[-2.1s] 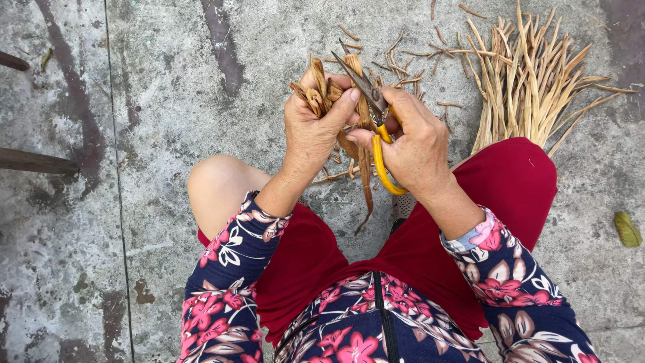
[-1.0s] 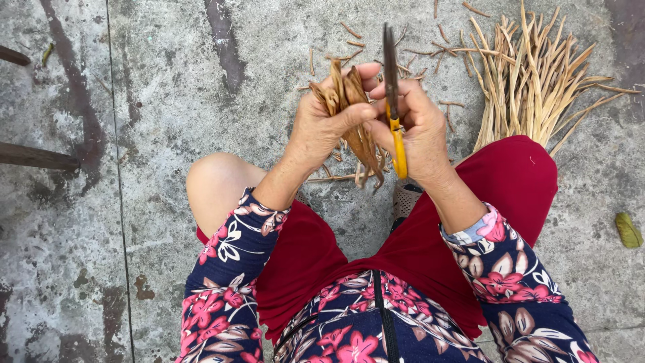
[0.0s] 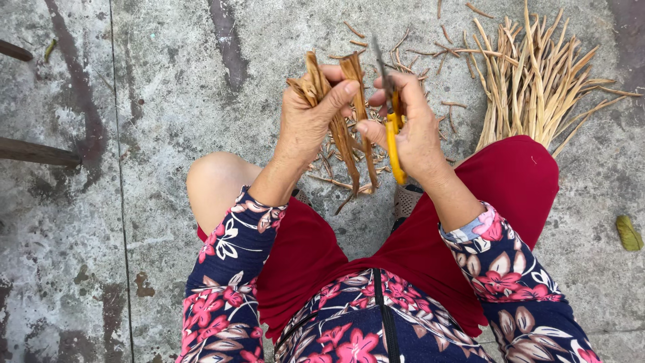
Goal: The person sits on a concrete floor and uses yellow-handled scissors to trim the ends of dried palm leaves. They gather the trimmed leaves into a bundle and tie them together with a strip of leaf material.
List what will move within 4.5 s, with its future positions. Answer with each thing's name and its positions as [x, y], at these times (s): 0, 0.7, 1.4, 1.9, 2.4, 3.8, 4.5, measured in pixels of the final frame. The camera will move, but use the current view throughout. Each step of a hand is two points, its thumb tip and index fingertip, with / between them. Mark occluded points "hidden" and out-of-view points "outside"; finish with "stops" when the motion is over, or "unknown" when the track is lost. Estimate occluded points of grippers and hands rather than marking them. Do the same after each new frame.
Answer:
yellow-handled scissors: [391, 113] [379, 116] [387, 109] [382, 104] [405, 118] [555, 164] [545, 171]
left hand: [351, 87]/[350, 78] [349, 85]/[344, 81] [355, 90]/[356, 89] [362, 88]/[365, 90] unknown
right hand: [357, 125]/[379, 84] [348, 139]/[378, 97] [361, 120]/[376, 92] [365, 116]/[373, 85] [391, 95]/[392, 94] [535, 153]/[558, 138] [507, 168]/[523, 156]

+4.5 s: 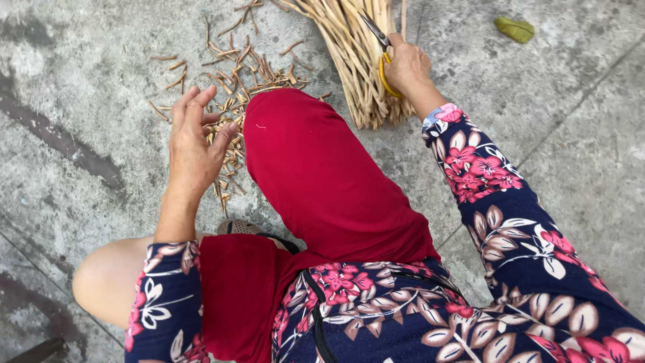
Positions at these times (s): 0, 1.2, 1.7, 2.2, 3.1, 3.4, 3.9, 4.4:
yellow-handled scissors: [385, 50] hidden hidden [465, 201] stops
large bundle of dried palm leaves: [358, 45] [358, 45] [358, 45] [358, 45] [373, 78] [370, 84] [360, 82] [344, 99]
left hand: [235, 126]/[212, 86] [303, 110]/[293, 96] [400, 120]/[344, 105] [399, 144]/[347, 124] [379, 137]/[342, 139] [385, 145]/[353, 144] [368, 138]/[372, 144] [430, 130]/[416, 120]
right hand: [386, 59]/[390, 38] [460, 162]/[462, 161] [415, 101]/[412, 115] [403, 123]/[405, 124] [398, 121]/[412, 117] [387, 132]/[401, 126] [371, 128]/[380, 117] [419, 127]/[386, 82]

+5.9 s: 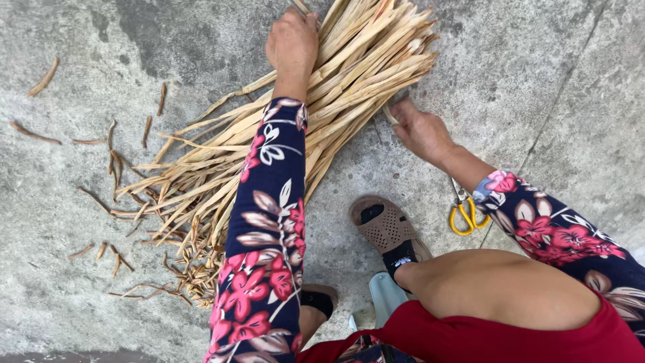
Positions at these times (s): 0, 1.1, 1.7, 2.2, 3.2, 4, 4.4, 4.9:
large bundle of dried palm leaves: [302, 116] [269, 138] [224, 149] outside [190, 306] [202, 316] [194, 295] [171, 312]
dried leaf strip: [389, 114] [330, 120] [303, 104] outside hidden [308, 270] [302, 246] [294, 267]
left hand: [315, 13]/[299, 16] [327, 46]/[323, 49] [292, 77]/[288, 62] unknown
right hand: [396, 126]/[395, 116] [342, 136]/[347, 133] [289, 76]/[291, 84] unknown

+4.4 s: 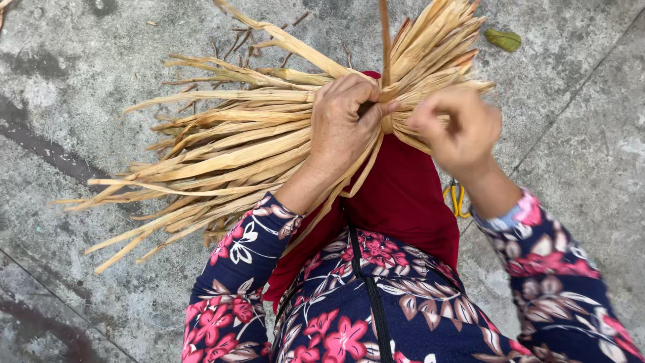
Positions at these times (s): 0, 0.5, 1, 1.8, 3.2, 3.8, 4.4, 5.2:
large bundle of dried palm leaves: [282, 136] [266, 134] [276, 134] [283, 137] [298, 155] [294, 153] [291, 154] [311, 145]
dried leaf strip: [386, 106] [379, 108] [392, 105] [391, 110] [384, 119] [382, 105] [377, 103] [369, 123]
left hand: [398, 109]/[378, 106] [382, 102]/[380, 86] [395, 103]/[383, 95] [390, 109]/[388, 100] [378, 98]/[374, 90] [377, 97]/[374, 89] [367, 109]/[370, 93] [432, 96]/[397, 64]
right hand: [400, 117]/[407, 107] [398, 114]/[380, 100] [409, 89]/[419, 87] [402, 106]/[415, 95] [390, 96]/[402, 92] [378, 111]/[391, 102] [380, 110]/[393, 77] [394, 164]/[407, 134]

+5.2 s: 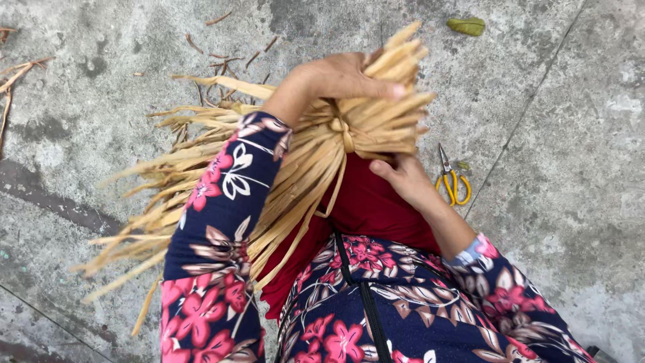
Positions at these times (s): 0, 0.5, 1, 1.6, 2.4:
large bundle of dried palm leaves: [292, 161] [307, 118] [339, 28] [313, 127] [321, 146]
right hand: [374, 166]/[384, 134] [382, 74]/[384, 6] [408, 51]/outside [333, 169]/[308, 65] [303, 185]/[298, 125]

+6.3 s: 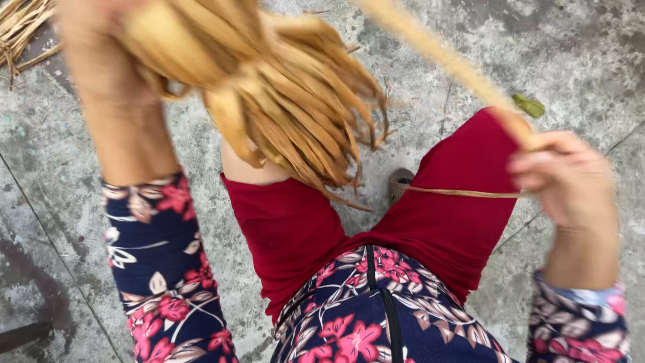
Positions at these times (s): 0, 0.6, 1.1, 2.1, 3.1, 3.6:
large bundle of dried palm leaves: [257, 86] [428, 173] [416, 171] [423, 147] [423, 165] [432, 190]
dried leaf strip: [474, 81] [398, 114] [372, 142] [391, 175] [406, 205] [419, 229]
left hand: [176, 4]/outside [436, 209]/[435, 138] [406, 196]/[388, 130] [395, 215]/[424, 207] [362, 230]/[372, 215] [341, 198]/[329, 241]
right hand: [535, 159]/[533, 158] [469, 148]/[442, 115] [476, 122]/[461, 105] [420, 215]/[407, 196] [545, 182]/[507, 199] [545, 250]/[516, 281]

